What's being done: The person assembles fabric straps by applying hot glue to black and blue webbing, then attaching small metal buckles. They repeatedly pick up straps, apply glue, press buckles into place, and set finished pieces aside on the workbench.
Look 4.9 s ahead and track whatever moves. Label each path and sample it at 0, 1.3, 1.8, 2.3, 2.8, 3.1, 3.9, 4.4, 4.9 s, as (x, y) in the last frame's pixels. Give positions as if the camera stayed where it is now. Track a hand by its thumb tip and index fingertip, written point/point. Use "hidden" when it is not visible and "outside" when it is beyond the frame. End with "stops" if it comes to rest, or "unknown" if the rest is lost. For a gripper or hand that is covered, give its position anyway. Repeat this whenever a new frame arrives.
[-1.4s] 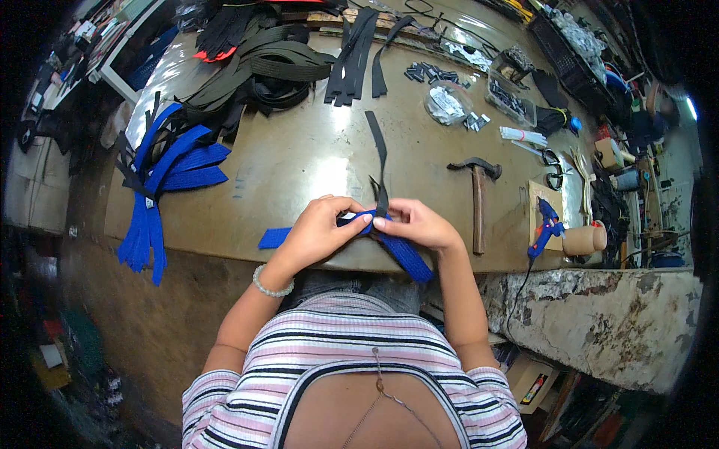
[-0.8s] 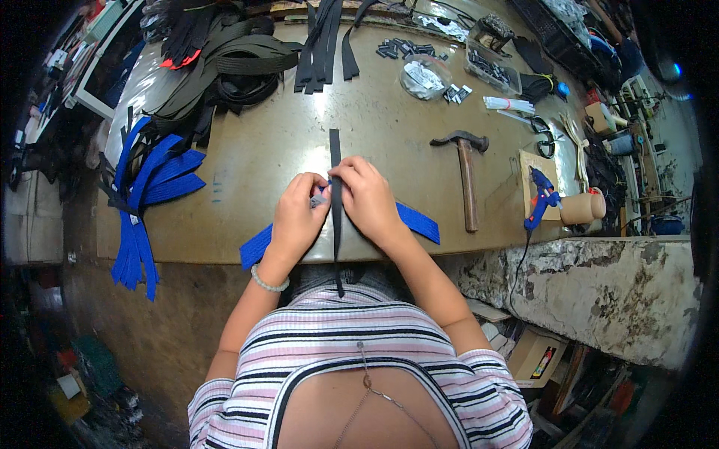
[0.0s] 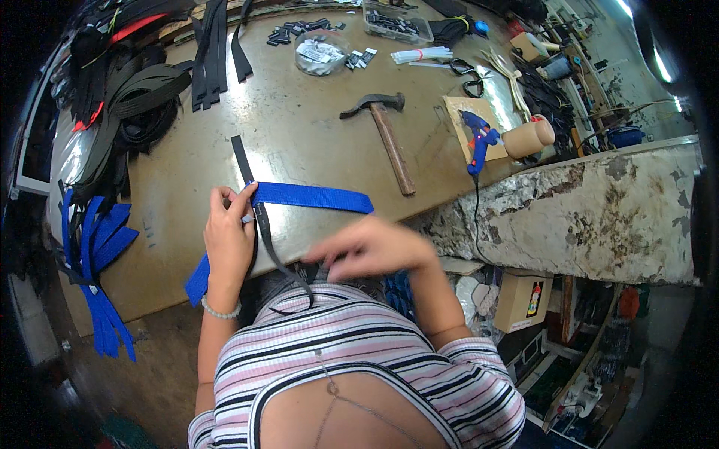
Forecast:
small white printed label: (246, 219) (231, 226) (232, 225) (249, 231) (264, 218) (276, 227) (271, 223) (259, 185) (261, 185)
blue hot glue gun: (480, 137) (294, 159) (336, 170) (474, 138) stops
left hand: (246, 210)/(251, 187) (251, 208)/(249, 198) (249, 209)/(248, 199) (286, 227)/(281, 195) (256, 229)/(263, 226) (272, 222)/(277, 218) (269, 229)/(267, 226) (258, 186)/(248, 192) (255, 210)/(248, 194)
right hand: (342, 254)/(331, 236) (297, 173)/(308, 148) (351, 176)/(353, 159) (413, 170)/(422, 155) (295, 203)/(285, 194) (281, 220)/(268, 205) (285, 223)/(279, 219) (268, 186)/(282, 187) (267, 185)/(283, 185)

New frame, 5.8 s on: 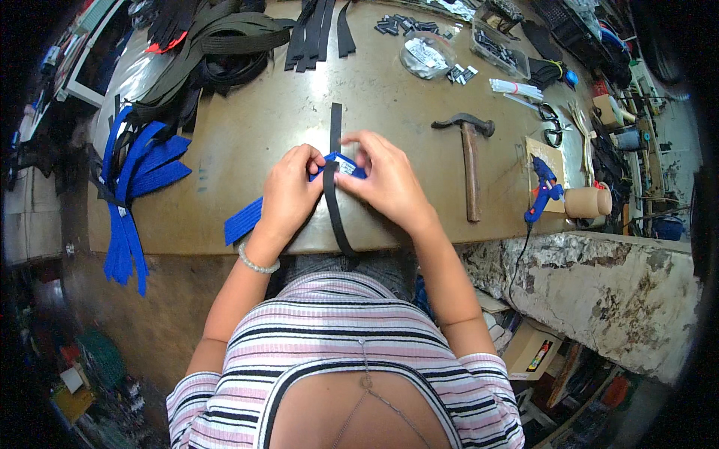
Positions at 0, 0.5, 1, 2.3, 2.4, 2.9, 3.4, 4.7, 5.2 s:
blue V-shaped webbing strap: (335, 163) (336, 165) (325, 187) (325, 190) (336, 199) (101, 192) (109, 191) hidden hidden
narrow black fabric strip: (329, 182) (334, 164) (318, 159) (323, 160) (332, 163) (84, 175) hidden hidden hidden
small white printed label: (346, 167) (329, 183) (329, 183) (314, 201) (319, 213) hidden hidden hidden hidden
narrow black fabric strip: hidden hidden hidden hidden hidden hidden (311, 21) (348, 122) (335, 142)
left hand: (328, 173)/(317, 165) (329, 178)/(332, 155) (304, 180)/(313, 158) (314, 203)/(306, 185) (325, 204)/(320, 188) (93, 192)/(91, 191) (322, 47)/(304, 40) (335, 242)/(331, 222) (336, 245)/(339, 203)
right hand: (344, 167)/(350, 149) (353, 120)/(352, 114) (477, 178)/(468, 193) (474, 167)/(490, 180) (474, 166)/(491, 179) (475, 167)/(491, 180) (472, 168)/(487, 181) (351, 69)/(350, 55) (334, 182)/(330, 170)

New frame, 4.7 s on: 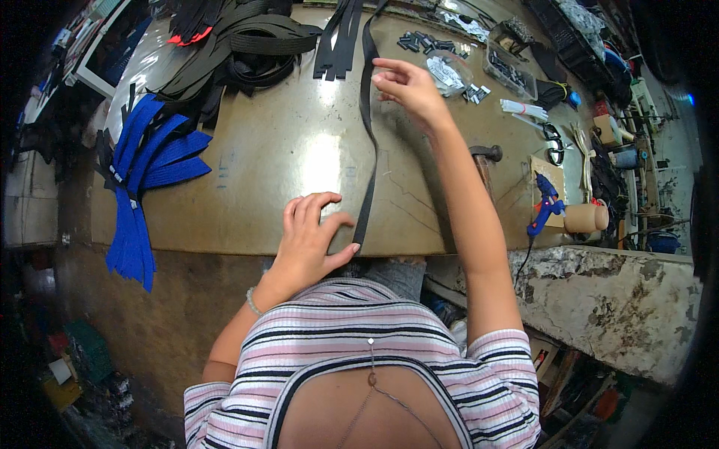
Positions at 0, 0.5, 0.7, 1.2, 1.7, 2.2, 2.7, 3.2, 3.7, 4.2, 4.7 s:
blue hot glue gun: (547, 202) (547, 202) (547, 202) (549, 203) (481, 156) (412, 165) (420, 155) (549, 194) stops
narrow black fabric strip: (370, 132) (357, 151) (358, 160) (361, 161) (361, 161) (364, 155) stops
olive V-shaped webbing strap: hidden hidden hidden hidden hidden hidden hidden (233, 32) (342, 23) (365, 154) (362, 162)
left hand: (352, 247)/(350, 227) (352, 251)/(359, 209) (351, 249)/(358, 207) (352, 229)/(356, 192) (352, 228)/(357, 193) (354, 228)/(357, 193) (356, 229)/(358, 187) (231, 40)/(224, 23) (311, 27)/(320, 10) (353, 154)/(349, 144) (350, 161)/(348, 155)
right hand: (376, 81)/(374, 68) (354, 189)/(351, 177) (365, 148)/(363, 136) (544, 210)/(558, 222) (478, 176)/(496, 156) (408, 179)/(425, 149) (432, 167)/(439, 142) (552, 208)/(563, 211) (550, 182)/(568, 161) (386, 166)/(391, 158) (382, 173)/(387, 163)

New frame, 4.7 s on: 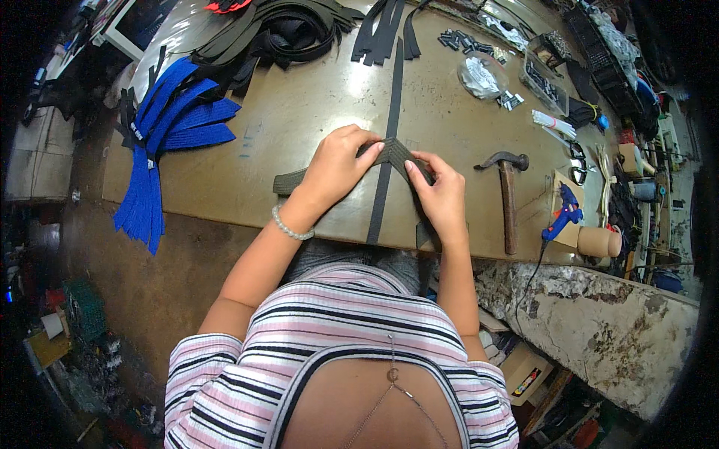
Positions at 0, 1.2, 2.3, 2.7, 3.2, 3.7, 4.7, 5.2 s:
blue hot glue gun: (566, 211) (567, 211) (439, 151) (432, 177) (568, 224) stops
clear plastic bag of white labels: (480, 77) (480, 77) (480, 77) (480, 77) (480, 77) (476, 77) (475, 88) (538, 148)
right hand: (409, 164)/(414, 155) (558, 216)/(571, 228) (432, 159)/(452, 146) (433, 187)/(450, 168) (570, 233)/(565, 249) (481, 61)/(483, 58) (442, 69)/(464, 45) (521, 141)/(540, 113)

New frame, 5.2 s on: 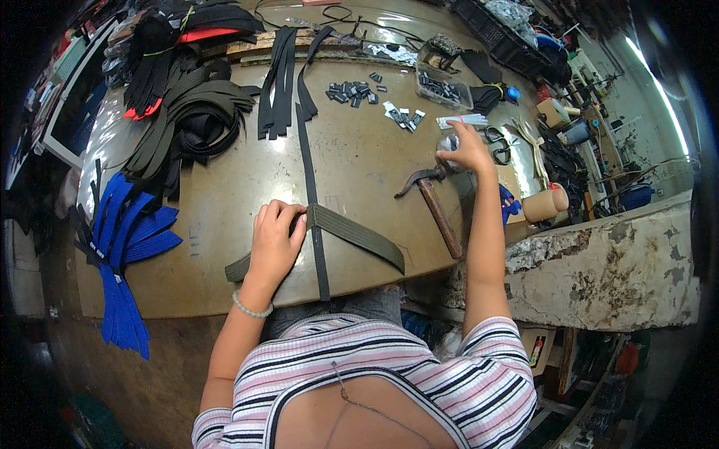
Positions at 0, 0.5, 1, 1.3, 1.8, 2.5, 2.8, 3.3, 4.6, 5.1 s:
narrow black fabric strip: (311, 198) (311, 198) (311, 198) (311, 198) (311, 198) (311, 198) (314, 227) stops
olive V-shaped webbing strap: (313, 216) (314, 216) (313, 216) (315, 216) (310, 221) (312, 219) (317, 241) stops
small pile of white labels: (403, 117) (380, 126) (379, 141) stops
small black folded label: hidden hidden (350, 106) (344, 162) (329, 203) (305, 226) (311, 244) (306, 241) (325, 244) (323, 240)
left hand: (304, 219)/(301, 211) (304, 219)/(301, 212) (302, 221)/(301, 212) (307, 218)/(305, 202) (316, 209)/(314, 205) (303, 224)/(290, 232) (309, 245)/(293, 250) (302, 240)/(293, 237) (316, 302)/(322, 277) (315, 261)/(310, 252)
right hand: (435, 151)/(445, 117) (368, 133)/(377, 118) (352, 106)/(357, 105) (355, 165)/(353, 157) (317, 225)/(315, 212) (334, 227)/(335, 217) (340, 255)/(339, 245) (340, 251)/(341, 240) (329, 245)/(330, 236) (325, 241)/(326, 229)

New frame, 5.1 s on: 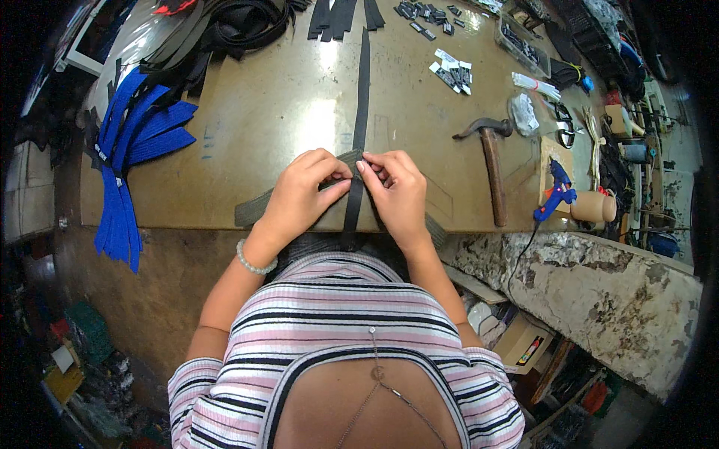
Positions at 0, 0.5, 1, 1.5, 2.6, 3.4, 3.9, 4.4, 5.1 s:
narrow black fabric strip: (358, 147) (360, 150) (360, 135) (361, 124) (362, 119) (366, 120) (398, 124) (351, 130) (352, 170)
left hand: (346, 186)/(343, 175) (353, 172)/(344, 164) (356, 174)/(345, 161) (355, 174)/(358, 150) (334, 162)/(344, 133) (345, 186)/(343, 165) (350, 173)/(344, 164) (338, 161)/(331, 155) (337, 169)/(353, 150)
right hand: (363, 165)/(367, 152) (367, 171)/(372, 151) (357, 137)/(357, 129) (386, 195)/(373, 170) (480, 172)/(478, 182) (480, 168)/(489, 166) (354, 158)/(370, 174) (361, 166)/(359, 129) (359, 200)/(351, 178)

